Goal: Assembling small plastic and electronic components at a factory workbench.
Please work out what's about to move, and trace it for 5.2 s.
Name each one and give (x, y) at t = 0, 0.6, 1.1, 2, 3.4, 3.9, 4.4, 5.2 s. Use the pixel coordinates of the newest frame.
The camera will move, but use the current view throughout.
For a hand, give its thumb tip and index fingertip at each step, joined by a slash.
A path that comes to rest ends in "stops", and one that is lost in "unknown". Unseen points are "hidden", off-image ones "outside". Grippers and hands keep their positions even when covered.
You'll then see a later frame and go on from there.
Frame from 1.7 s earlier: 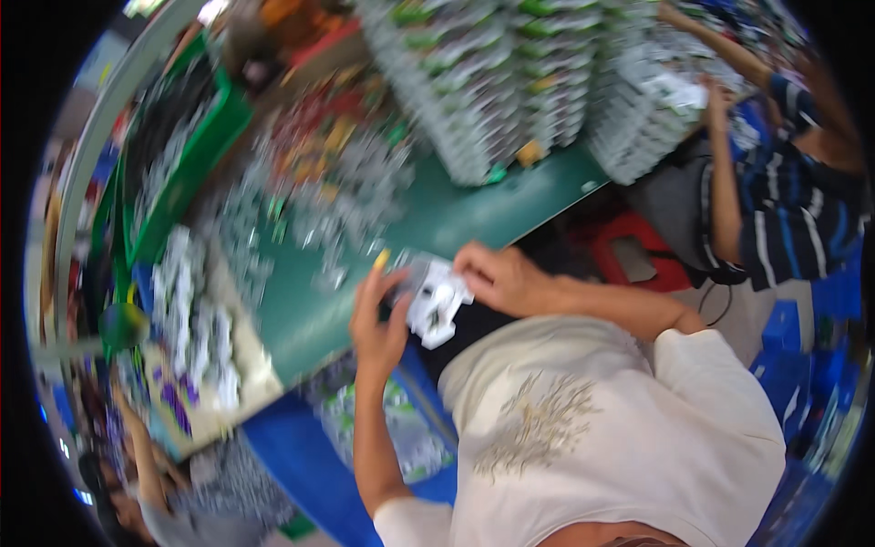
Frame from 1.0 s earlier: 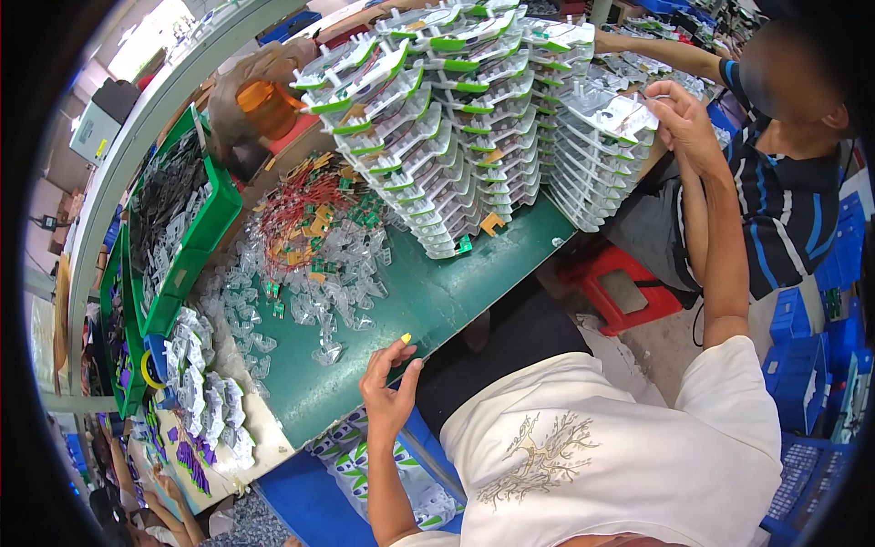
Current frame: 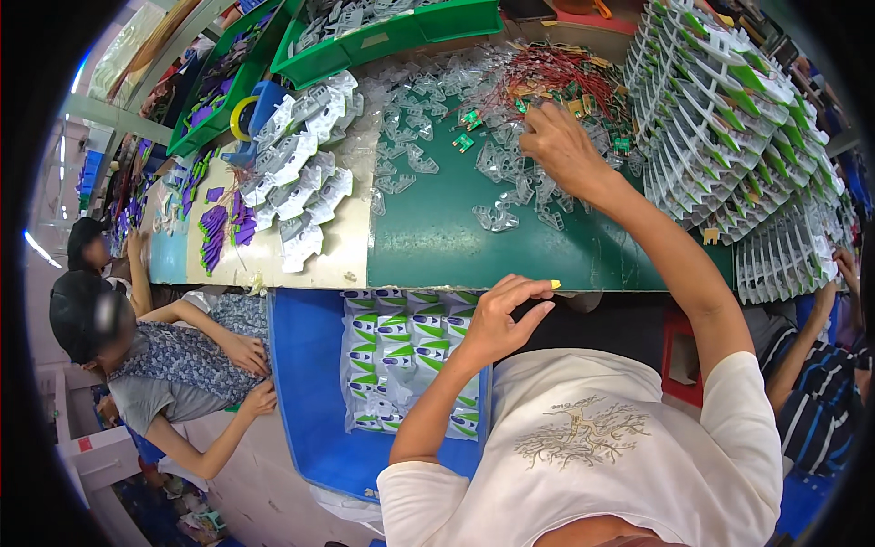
white and grey plastic shell: hidden hidden hidden hidden (416, 158) (566, 271) (562, 279) (576, 282)
pile of white plastic shells: (301, 167) (301, 167) (301, 167) (301, 167) (383, 158) (397, 169) stops
small circuit board with wires: (528, 109) (551, 190) (603, 235) (594, 253) hidden hidden (644, 258) hidden
clear plastic insert: (495, 217) (495, 217) (495, 217) (495, 217) (495, 217) (495, 217) (495, 220) (501, 247)
left hand: (548, 307)/(549, 287) (523, 241)/(522, 226) (544, 226)/(540, 212) (324, 176)/(290, 178) (436, 179)/(428, 155) (558, 310)/(563, 297) (503, 259)/(512, 239) (513, 275)/(509, 260)
right hand: (537, 148)/(536, 148) (547, 167)/(545, 169) (566, 223)/(565, 217) (567, 219)/(566, 218) (595, 256)/(593, 255) (612, 270)/(613, 263) (586, 280)/(576, 270) (601, 278)/(588, 267)

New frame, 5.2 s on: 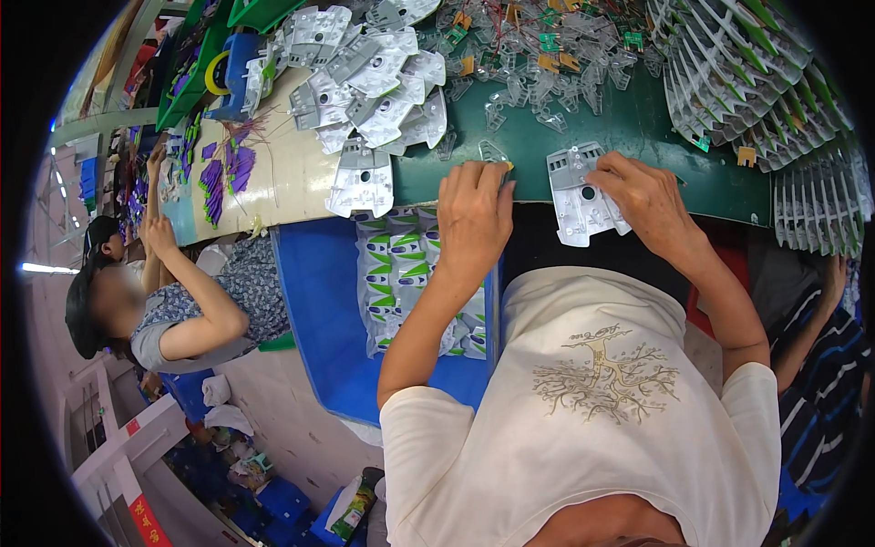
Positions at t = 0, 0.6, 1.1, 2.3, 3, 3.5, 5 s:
white and grey plastic shell: (585, 194) (588, 195) (595, 192) (596, 191) (708, 212) (749, 201) (749, 201)
small circuit board with wires: hidden hidden hidden (586, 201) (697, 223) (741, 208) (741, 208)
clear plastic insert: (492, 155) (575, 170) hidden hidden hidden hidden hidden
left hand: (511, 185)/(504, 169) (560, 192)/(577, 173) (575, 187)/(575, 157) (577, 188)/(608, 140) (602, 183)/(617, 141) (591, 191)/(602, 171) (574, 180)/(578, 169)
right hand: (616, 190)/(599, 176) (608, 185)/(602, 179) (612, 202)/(618, 186) (615, 222)/(609, 208) (732, 244)/(738, 239) (725, 210)/(733, 200) (561, 51)/(569, 56)

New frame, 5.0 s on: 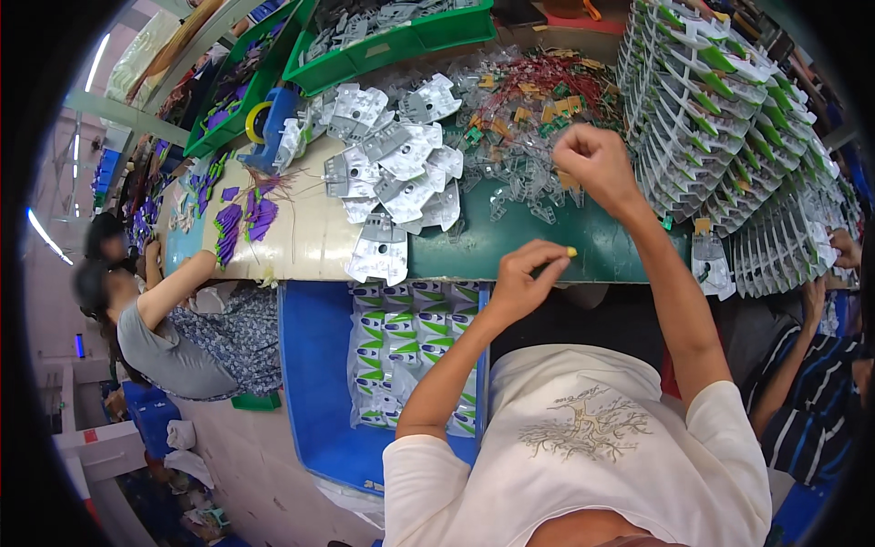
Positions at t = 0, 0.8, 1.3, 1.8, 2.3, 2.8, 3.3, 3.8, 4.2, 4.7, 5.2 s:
white and grey plastic shell: hidden hidden hidden hidden hidden hidden (405, 154) (408, 140) (541, 239) (555, 272) (553, 276)
small circuit board with wires: (566, 178) (610, 238) (614, 239) (633, 277) (597, 274) (587, 260) hidden hidden hidden hidden hidden
left hand: (560, 260)/(564, 251) (543, 231)/(546, 218) (525, 202)/(533, 189) (537, 213)/(547, 204) (557, 242)/(550, 220) (561, 255)/(554, 235) (544, 259)/(544, 231) (405, 175)/(407, 155) (516, 288)/(524, 281) (536, 319)/(539, 311) (534, 317)/(538, 312)
right hand: (557, 151)/(562, 155) (609, 215)/(610, 218) (607, 217)/(605, 218) (630, 268)/(628, 267) (571, 247)/(561, 239) (573, 259)/(574, 255) (556, 266)/(553, 262) (578, 250)/(578, 249) (620, 246)/(618, 245) (570, 247)/(573, 242) (570, 249)/(573, 241)

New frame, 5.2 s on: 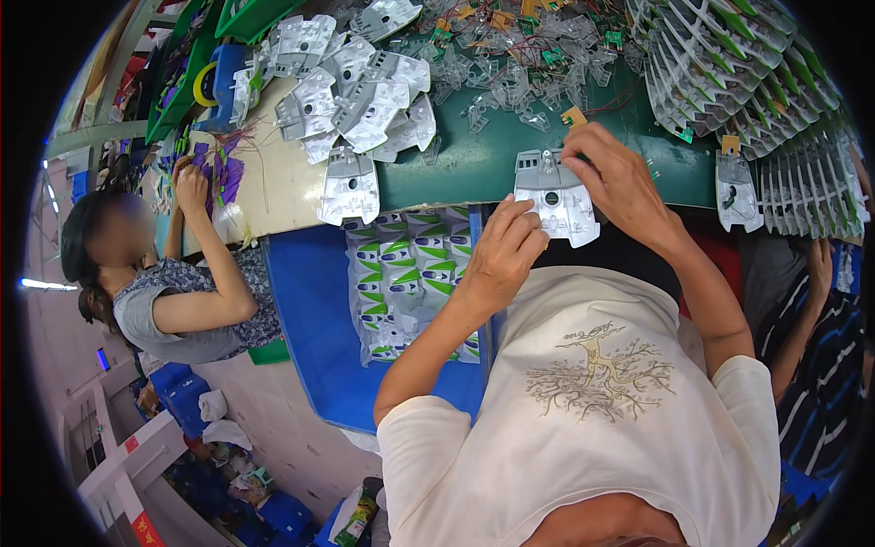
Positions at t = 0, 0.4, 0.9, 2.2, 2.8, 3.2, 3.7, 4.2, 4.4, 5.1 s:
white and grey plastic shell: (554, 197) (550, 198) (552, 201) (569, 201) (574, 202) (576, 203) (587, 205) (744, 204) (743, 200) (742, 191)
small circuit board with wires: hidden (639, 173) (642, 171) hidden hidden (564, 215) (570, 217) (732, 209) (732, 200) (737, 195)
clear plastic insert: (479, 115) (479, 115) (479, 112) (552, 176) hidden hidden hidden hidden hidden hidden
left hand: (535, 243)/(539, 238) (533, 244)/(542, 235) (490, 123)/(479, 118) (550, 198)/(555, 182) (553, 198)/(573, 151) (550, 195)/(567, 145) (539, 183)/(560, 149) (573, 207)/(586, 189) (561, 219)/(571, 203) (492, 288)/(471, 260)
right hand: (572, 164)/(576, 155) (571, 195)/(573, 189) (587, 200)/(566, 183) (581, 184)/(590, 173) (612, 210)/(595, 200) (593, 234)/(585, 224) (619, 218)/(625, 202) (756, 236)/(760, 231) (758, 230)/(761, 225) (574, 210)/(567, 193)

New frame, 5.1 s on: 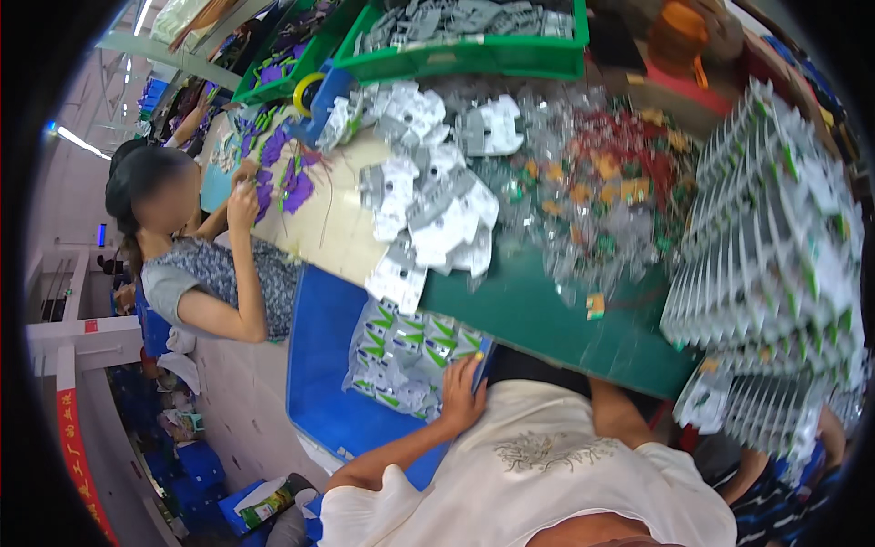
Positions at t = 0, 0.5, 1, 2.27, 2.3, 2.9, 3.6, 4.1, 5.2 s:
white and grey plastic shell: hidden hidden hidden hidden hidden hidden (450, 221) (450, 221) (602, 350)
small circuit board with wires: (595, 306) (595, 306) (595, 306) (620, 396) (617, 394) (620, 381) (601, 377) (588, 375) hidden
left hand: (484, 381)/(477, 355) (482, 389)/(479, 365) (482, 367)/(480, 341) (558, 321)/(573, 298) (559, 321)/(575, 297) (581, 346)/(585, 328) (579, 354)/(582, 334) (518, 310)/(520, 261) (588, 379)/(599, 363)
right hand: (581, 335)/(582, 318) (584, 360)/(585, 344) (563, 336)/(565, 324) (663, 342)/(632, 363) (660, 346)/(630, 366) (601, 363)/(606, 353) (591, 358)/(590, 350) (586, 348)/(588, 344) (612, 356)/(616, 353)

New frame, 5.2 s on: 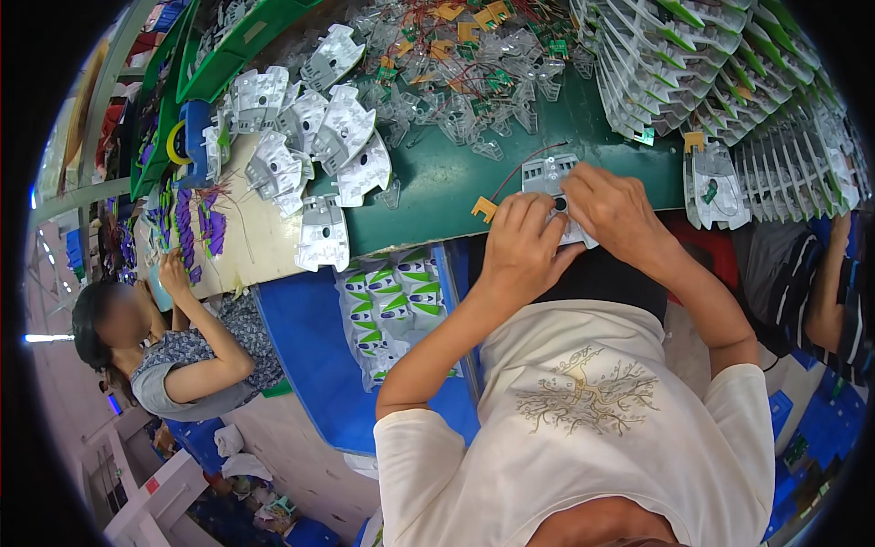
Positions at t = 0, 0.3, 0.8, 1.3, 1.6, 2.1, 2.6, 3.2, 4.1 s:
white and grey plastic shell: (555, 196) (555, 214) (571, 218) (573, 216) (575, 218) (583, 216) (587, 218) stops
small circuit board with wires: hidden hidden hidden hidden hidden hidden (638, 248) (613, 240) (580, 230)
clear plastic insert: (487, 148) (482, 159) (474, 177) (464, 175) (564, 189) hidden hidden hidden hidden
left hand: (567, 242)/(565, 215) (533, 127)/(522, 110) (463, 171)/(469, 145) (475, 204)/(471, 189) (548, 217)/(561, 198) (565, 214)/(568, 197) (567, 210)/(593, 163) (568, 212)/(592, 159) (558, 201)/(584, 163)
right hand: (575, 201)/(577, 194) (582, 218)/(570, 202) (598, 220)/(584, 205) (603, 209)/(586, 196) (597, 208)/(583, 197) (598, 213)/(607, 199) (622, 230)/(614, 214) (617, 235)/(612, 219) (625, 229)/(634, 220)

